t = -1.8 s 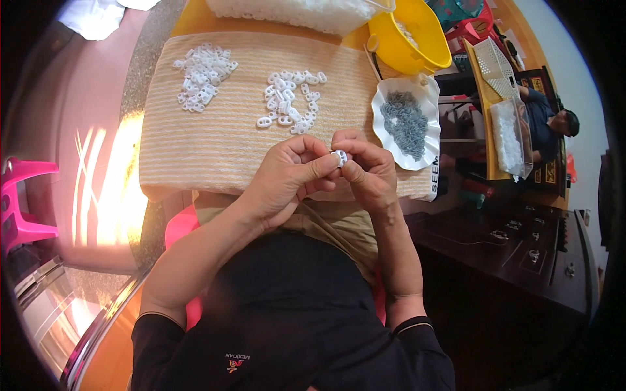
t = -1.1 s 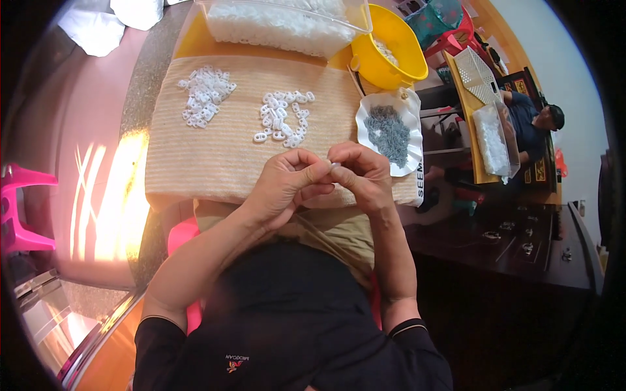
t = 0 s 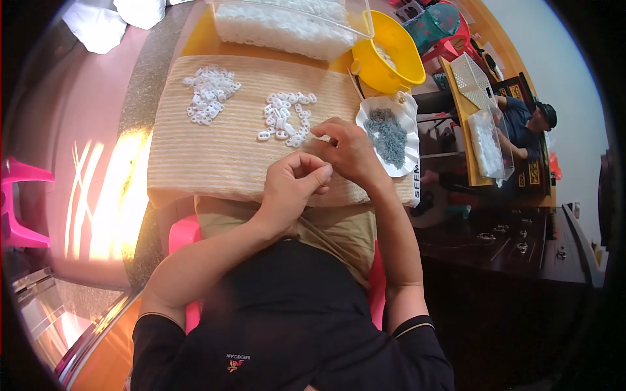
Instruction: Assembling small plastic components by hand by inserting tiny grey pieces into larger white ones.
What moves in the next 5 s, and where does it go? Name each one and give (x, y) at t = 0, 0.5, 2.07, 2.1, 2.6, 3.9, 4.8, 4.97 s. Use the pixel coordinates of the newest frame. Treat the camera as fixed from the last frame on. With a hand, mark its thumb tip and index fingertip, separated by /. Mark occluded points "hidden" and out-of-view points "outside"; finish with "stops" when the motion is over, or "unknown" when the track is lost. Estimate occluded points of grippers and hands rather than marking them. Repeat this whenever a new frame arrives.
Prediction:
right hand: (320, 141)/(318, 129) (311, 141)/(309, 134) (372, 156)/(378, 147) (372, 157)/(379, 146) (369, 158)/(379, 146) (367, 158)/(379, 146) (371, 161)/(375, 158) (375, 159)/(378, 157)

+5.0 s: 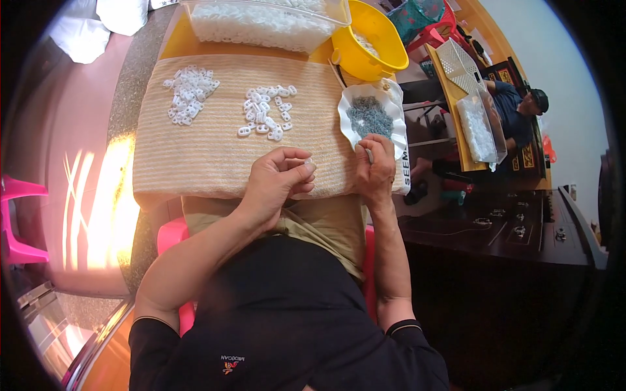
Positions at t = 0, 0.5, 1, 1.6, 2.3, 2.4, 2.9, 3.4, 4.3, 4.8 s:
translucent white plastic insert: (309, 160) (323, 165) (322, 167) hidden hidden hidden hidden hidden hidden hidden
tiny grey metal springs: (368, 153) (326, 167) (324, 171) (321, 165) (316, 156) (315, 156) hidden hidden (314, 150) (316, 156)
left hand: (311, 165)/(309, 160) (320, 168)/(322, 169) (319, 169)/(321, 175) (318, 164)/(320, 171) (315, 159)/(315, 162) (313, 158)/(315, 162) (311, 158)/(311, 160) (309, 155)/(308, 157) (298, 148)/(295, 147) (311, 156)/(308, 163)
right hand: (360, 148)/(363, 145) (332, 167)/(334, 162) (326, 175)/(330, 170) (326, 168)/(322, 168) (322, 161)/(318, 157) (321, 162)/(318, 155) (323, 156)/(316, 164) (318, 156)/(313, 158) (317, 154)/(315, 152) (320, 158)/(317, 155)

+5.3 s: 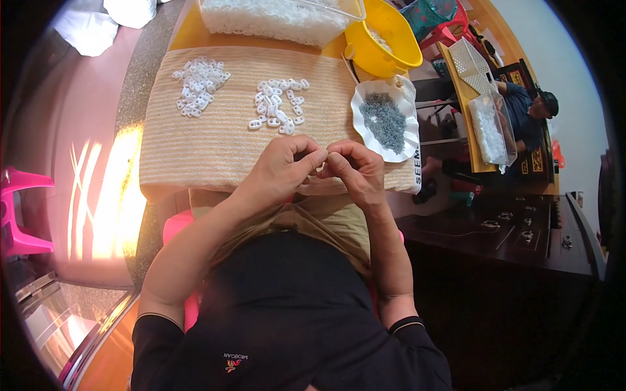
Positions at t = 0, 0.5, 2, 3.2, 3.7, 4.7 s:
tiny grey metal springs: (327, 152) hidden (327, 139) hidden hidden hidden
left hand: (327, 153)/(324, 162) (323, 154)/(321, 161) (311, 142)/(311, 148) (317, 154)/(320, 147) (316, 155)/(320, 148) (317, 158)/(317, 152)
right hand: (332, 156)/(327, 155) (330, 158)/(327, 156) (332, 141)/(334, 136) (330, 155)/(326, 154) (328, 156)/(324, 156) (324, 160)/(322, 161)

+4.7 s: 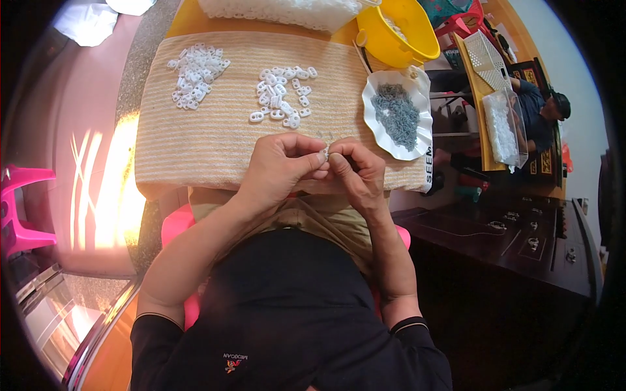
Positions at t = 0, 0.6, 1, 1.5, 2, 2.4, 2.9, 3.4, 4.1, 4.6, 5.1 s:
translucent white plastic insert: (326, 152) (329, 155) (331, 156) (329, 155) (277, 90) (270, 84) (281, 94) (288, 100) (302, 120) (310, 129) (314, 132)
white two-hole plastic shell: (294, 120) (294, 120) (294, 120) (294, 120) (294, 120) (294, 118) (301, 121) (315, 134) (329, 137) (327, 135) (320, 144)
left hand: (324, 155)/(324, 148) (327, 158)/(328, 151) (328, 158)/(331, 152) (328, 157)/(330, 150) (269, 97)/(270, 87) (261, 90)/(262, 81) (272, 100)/(273, 92) (282, 107)/(281, 99) (300, 123)/(298, 118) (305, 130)/(304, 124) (306, 131)/(307, 127)
right hand: (332, 157)/(330, 157) (335, 157)/(330, 163) (337, 155)/(332, 164) (339, 154)/(333, 160) (322, 138)/(322, 130) (304, 126)/(303, 117) (308, 125)/(312, 118) (320, 129)/(321, 117) (329, 145)/(330, 124) (333, 144)/(328, 124) (329, 148)/(319, 136)

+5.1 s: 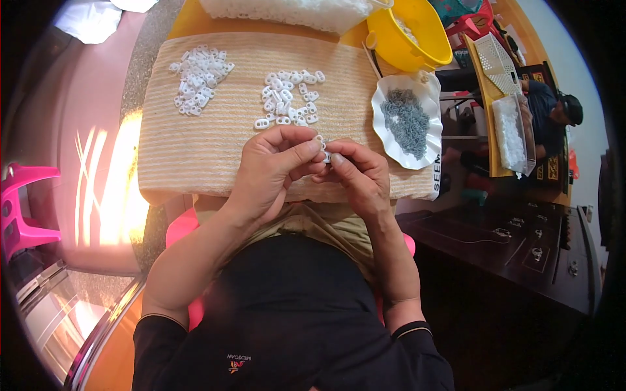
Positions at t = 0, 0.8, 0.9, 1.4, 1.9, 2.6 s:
translucent white plastic insert: (321, 143) (320, 141) (320, 139) (321, 140) (322, 145) (328, 157)
white two-hole plastic shell: (327, 157) (327, 164) (327, 164) (331, 159) (333, 158) (345, 154)
left hand: (313, 142)/(313, 137) (312, 141)/(312, 134) (312, 141)/(312, 134) (313, 142)/(312, 133) (313, 143)/(313, 136) (323, 157)/(323, 150)
right hand: (336, 157)/(326, 144) (327, 172)/(322, 150) (326, 173)/(322, 150) (326, 169)/(326, 145) (331, 169)/(330, 145) (340, 167)/(342, 143)

